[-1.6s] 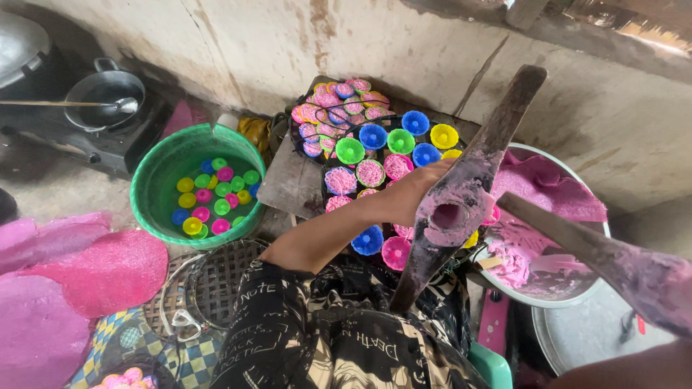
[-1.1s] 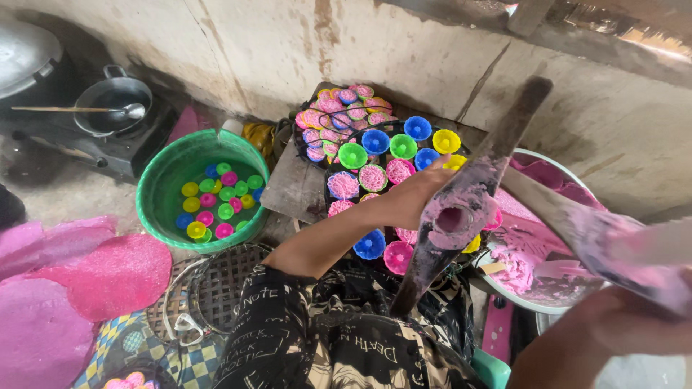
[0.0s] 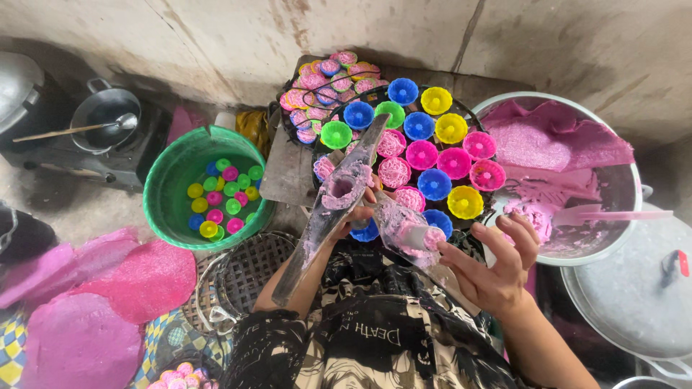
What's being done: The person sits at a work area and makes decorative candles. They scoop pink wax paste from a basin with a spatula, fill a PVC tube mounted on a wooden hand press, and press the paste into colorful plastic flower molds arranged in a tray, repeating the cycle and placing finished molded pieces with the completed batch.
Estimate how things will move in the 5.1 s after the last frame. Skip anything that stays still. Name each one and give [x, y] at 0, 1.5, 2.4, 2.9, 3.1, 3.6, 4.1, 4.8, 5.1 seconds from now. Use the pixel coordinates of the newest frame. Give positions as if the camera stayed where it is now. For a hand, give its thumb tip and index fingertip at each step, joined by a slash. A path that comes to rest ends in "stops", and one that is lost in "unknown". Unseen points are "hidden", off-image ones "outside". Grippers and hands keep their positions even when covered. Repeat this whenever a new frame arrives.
wooden press half with hole and metal barrel: [342, 189] [366, 196] [414, 187] [419, 197] [424, 201] [460, 193] [472, 199] [489, 201] [489, 200]
wooden press plunger with white PVC tube: [409, 232] [447, 219] [490, 212] [492, 219] [493, 220] [520, 212] [522, 212] [537, 214] [538, 212]
long wooden spatula: hidden hidden [603, 246] [583, 257] [596, 243] [599, 250] [591, 249] [581, 247] [584, 229]
left hand: [371, 217]/[369, 203] [387, 236]/[404, 195] [439, 231]/[453, 189] [445, 241]/[459, 202] [446, 242]/[460, 204] [477, 230]/[490, 191] [484, 211]/[485, 175] [494, 218]/[503, 186] [493, 215]/[502, 186]
right hand: [442, 261]/[443, 250] [565, 246]/[569, 251] [575, 248]/[576, 252] [568, 259]/[571, 261] [582, 244]/[583, 251] [577, 256]/[579, 256] [575, 246]/[576, 252] [568, 251]/[566, 251] [573, 230]/[574, 237]

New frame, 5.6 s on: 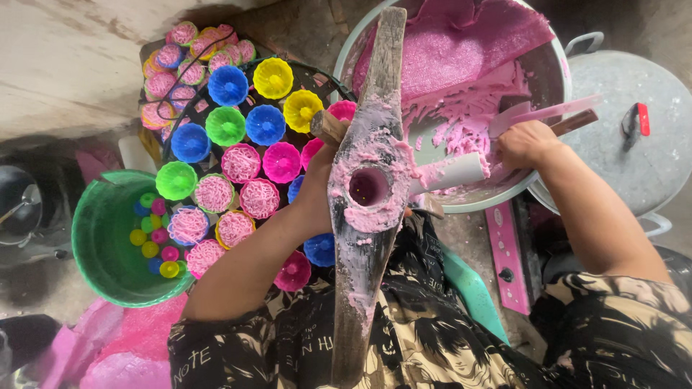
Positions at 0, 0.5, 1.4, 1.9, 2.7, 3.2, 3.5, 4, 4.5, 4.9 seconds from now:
wooden press half with hole and metal barrel: [369, 186] [370, 186] [423, 145] [435, 121] [443, 120] [445, 93] [435, 92] [441, 90] [429, 83] [350, 91]
wooden press plunger with white PVC tube: [427, 178] [425, 176] [460, 163] [411, 137] [421, 163] [399, 52] [486, 122] [487, 130] [450, 147] [404, 172]
long wooden spatula: [528, 143] [523, 157] [578, 88] [584, 135] [591, 127] [520, 117] [551, 119] [546, 112] [547, 107] [567, 116]
left hand: [383, 202]/[377, 156] [383, 197]/[374, 141] [418, 161]/[422, 120] [428, 134]/[428, 110] [439, 141]/[432, 114] [434, 107]/[431, 81] [429, 102]/[424, 81] [431, 100]/[424, 85] [421, 100]/[419, 86] [383, 134]/[388, 94]
right hand: [509, 156]/[510, 152] [501, 170]/[506, 170] [589, 105]/[574, 73] [485, 151]/[462, 125] [489, 159]/[468, 140] [522, 126]/[534, 104] [540, 129]/[561, 107] [527, 118]/[546, 102] [534, 118]/[548, 97] [550, 113]/[564, 94]

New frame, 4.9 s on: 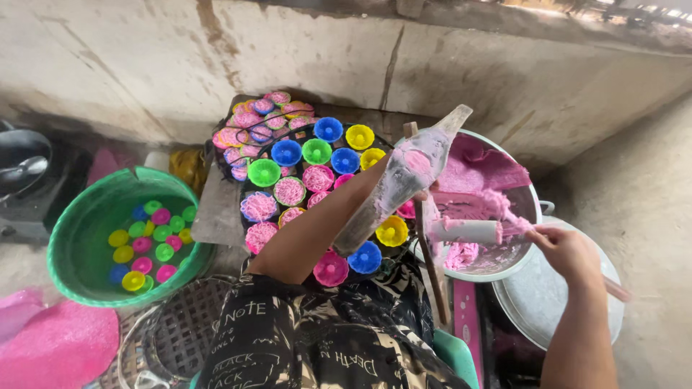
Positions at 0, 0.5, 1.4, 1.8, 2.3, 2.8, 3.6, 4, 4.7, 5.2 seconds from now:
wooden press half with hole and metal barrel: [414, 164] [312, 182] [332, 192] [333, 196] [344, 241] [340, 247] [340, 237] [337, 236] [365, 262] [365, 249]
wooden press plunger with white PVC tube: [435, 230] [425, 236] [387, 198] [379, 183] [375, 214] [361, 224] [359, 226] [355, 222] [377, 247] [380, 241]
long wooden spatula: [541, 238] hidden hidden hidden hidden hidden hidden hidden [443, 257] [443, 257]
left hand: [428, 198]/[438, 175] [328, 217]/[355, 153] [317, 218]/[312, 200] [320, 222]/[323, 188] [259, 139]/[291, 102] [217, 151]/[266, 123] [228, 144]/[277, 124] [231, 134]/[266, 142] [269, 158]/[312, 155] [271, 152]/[315, 160]
right hand: [530, 231]/[539, 223] [459, 263]/[391, 247] [367, 237]/[384, 178] [408, 251]/[360, 225] [443, 245]/[407, 278] [433, 257]/[418, 265] [423, 261]/[428, 275] [432, 264]/[419, 286] [449, 280]/[447, 305] [445, 279]/[440, 289]

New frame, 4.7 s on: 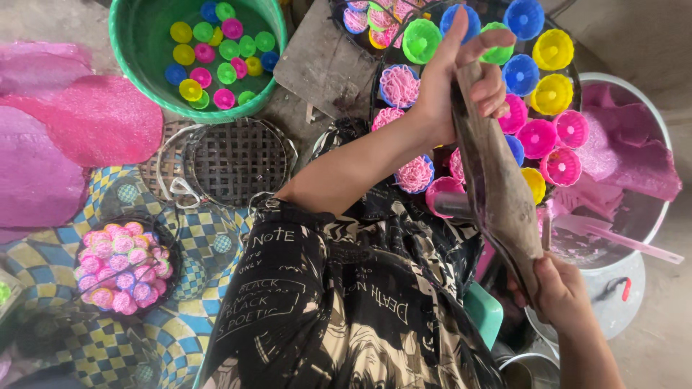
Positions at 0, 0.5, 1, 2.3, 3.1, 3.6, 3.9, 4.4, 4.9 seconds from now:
wooden press half with hole and metal barrel: [478, 200] [487, 187] [491, 177] [559, 221] [576, 52] [669, 61] [669, 57] [612, 51] [589, 57]
wooden press plunger with white PVC tube: [504, 192] [511, 188] [519, 181] [654, 291] [679, 167] [691, 162] outside [656, 149] [638, 153]
long wooden spatula: [546, 232] [546, 232] [546, 232] hidden [537, 228] [554, 235] [584, 230] [539, 172] [530, 197]
left hand: [456, 15]/[517, 40] [464, 6]/[518, 51] [462, 161]/[459, 155] [516, 209]/[529, 203] [607, 112]/[618, 79] [655, 120]/[676, 82] [658, 115]/[676, 81] [608, 113]/[627, 78] [585, 120]/[612, 85]
right hand: [544, 256]/[519, 273] [541, 254]/[520, 255] [536, 255]/[507, 249] [618, 251]/[675, 253] [558, 196]/[579, 184] [557, 243]/[555, 237] [591, 233]/[583, 230] [528, 162]/[525, 165] [529, 193]/[528, 195]

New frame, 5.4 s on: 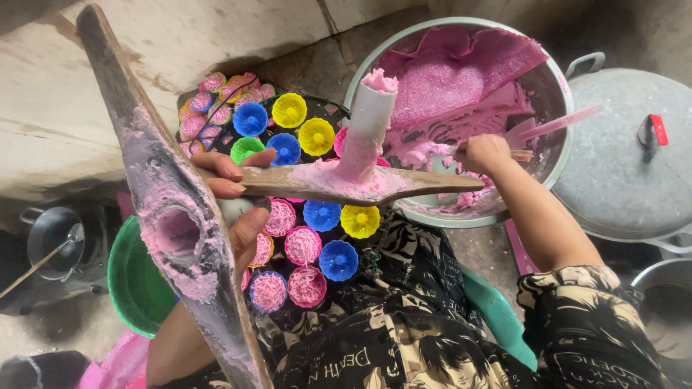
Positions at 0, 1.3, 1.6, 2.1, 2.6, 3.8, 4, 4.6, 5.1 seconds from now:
wooden press half with hole and metal barrel: [176, 231] [465, 180] [451, 152] [464, 149] [449, 132] [448, 124] [457, 115] [458, 125] [280, 63]
wooden press plunger with white PVC tube: [353, 180] [429, 231] [433, 209] [437, 204] [432, 196] [473, 205] [481, 173] [447, 185] [401, 159]
long wooden spatula: [467, 152] [636, 125] [585, 176] [646, 144] outside [529, 155] [569, 131] [521, 133] [513, 153]
left hand: [270, 217]/[239, 200] [445, 180]/[451, 156] [434, 146]/[432, 134] [440, 151]/[439, 136] [434, 143]/[432, 124] [445, 122]/[436, 110] [448, 117]/[438, 107] [441, 123]/[437, 110] [348, 97]/[330, 67]
right hand: [453, 159]/[462, 155] [615, 150]/[614, 117] [553, 172]/[530, 159] [598, 157]/[616, 133] [648, 135]/outside [531, 163]/[536, 149] [553, 144]/[576, 125] [519, 146]/[538, 129] [521, 154]/[534, 133]

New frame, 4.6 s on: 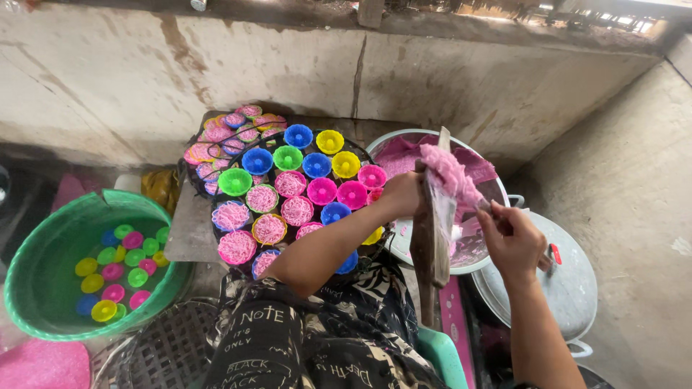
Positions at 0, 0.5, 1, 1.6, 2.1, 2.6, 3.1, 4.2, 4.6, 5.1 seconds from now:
wooden press half with hole and metal barrel: [440, 200] [346, 110] [312, 240] [342, 226] [354, 223] [362, 243] [352, 245] [389, 241] [399, 248] [385, 240]
wooden press plunger with white PVC tube: [423, 243] [405, 201] [432, 247] [389, 207] [444, 211] [401, 211] [383, 221] [425, 223] [425, 231] [410, 229]
long wooden spatula: [487, 207] [473, 231] [391, 244] hidden hidden hidden hidden hidden hidden hidden
left hand: [430, 194]/[427, 186] [383, 147]/[378, 125] [324, 252]/[334, 201] [337, 251]/[330, 232] [351, 241]/[351, 178] [271, 131]/[314, 113] [248, 148]/[281, 147] [299, 118]/[345, 120] [301, 139]/[342, 123] [299, 138]/[333, 130]
right hand: [484, 217]/[496, 209] [479, 231]/[486, 223] [438, 257]/[400, 225] [378, 282]/[394, 208] [414, 257]/[396, 263] [473, 250]/[422, 274] [460, 265]/[430, 262] [498, 270]/[451, 282] [493, 261]/[469, 278] [470, 259]/[469, 286]

